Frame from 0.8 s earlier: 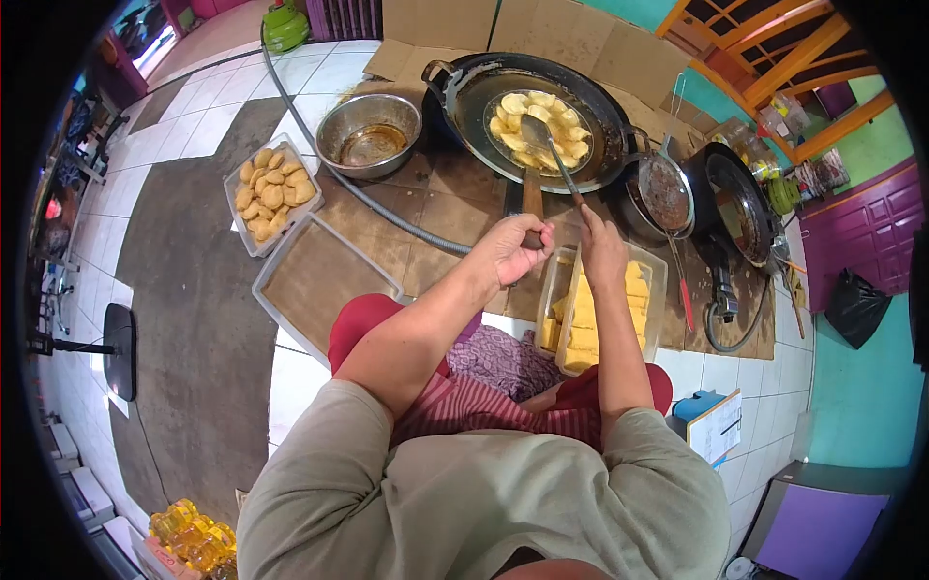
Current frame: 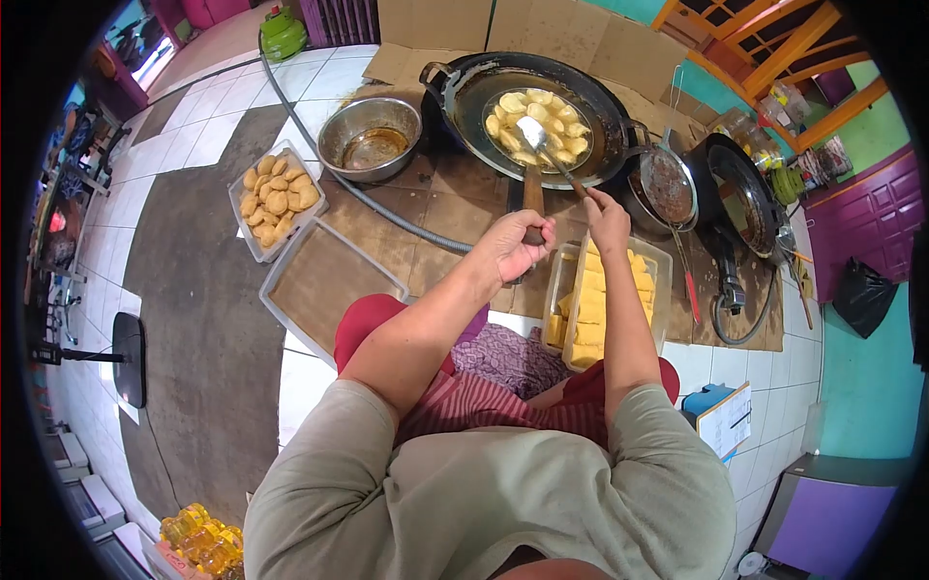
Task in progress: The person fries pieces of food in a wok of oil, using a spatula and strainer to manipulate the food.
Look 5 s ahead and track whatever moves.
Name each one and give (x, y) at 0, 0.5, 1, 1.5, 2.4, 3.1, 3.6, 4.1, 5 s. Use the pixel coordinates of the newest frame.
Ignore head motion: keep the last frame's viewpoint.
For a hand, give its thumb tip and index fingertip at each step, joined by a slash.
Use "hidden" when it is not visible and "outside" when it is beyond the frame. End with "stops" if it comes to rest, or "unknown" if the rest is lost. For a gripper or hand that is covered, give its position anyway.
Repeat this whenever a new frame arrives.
metal spatula with wooden handle: (553, 158) (556, 157) (548, 162) (536, 161) (543, 168) (529, 166) (582, 150) (576, 137) (558, 140)
golden piece of frying tofu: hidden hidden (496, 151) (496, 151) (496, 152) (483, 132) (552, 117) hidden hidden
right hand: (590, 199)/(592, 190) (597, 210)/(600, 198) (601, 223)/(602, 206) (572, 217)/(570, 199) (586, 195)/(584, 185) (573, 190)/(570, 187) (608, 180)/(610, 176) (600, 185)/(603, 171) (583, 153)/(582, 154)

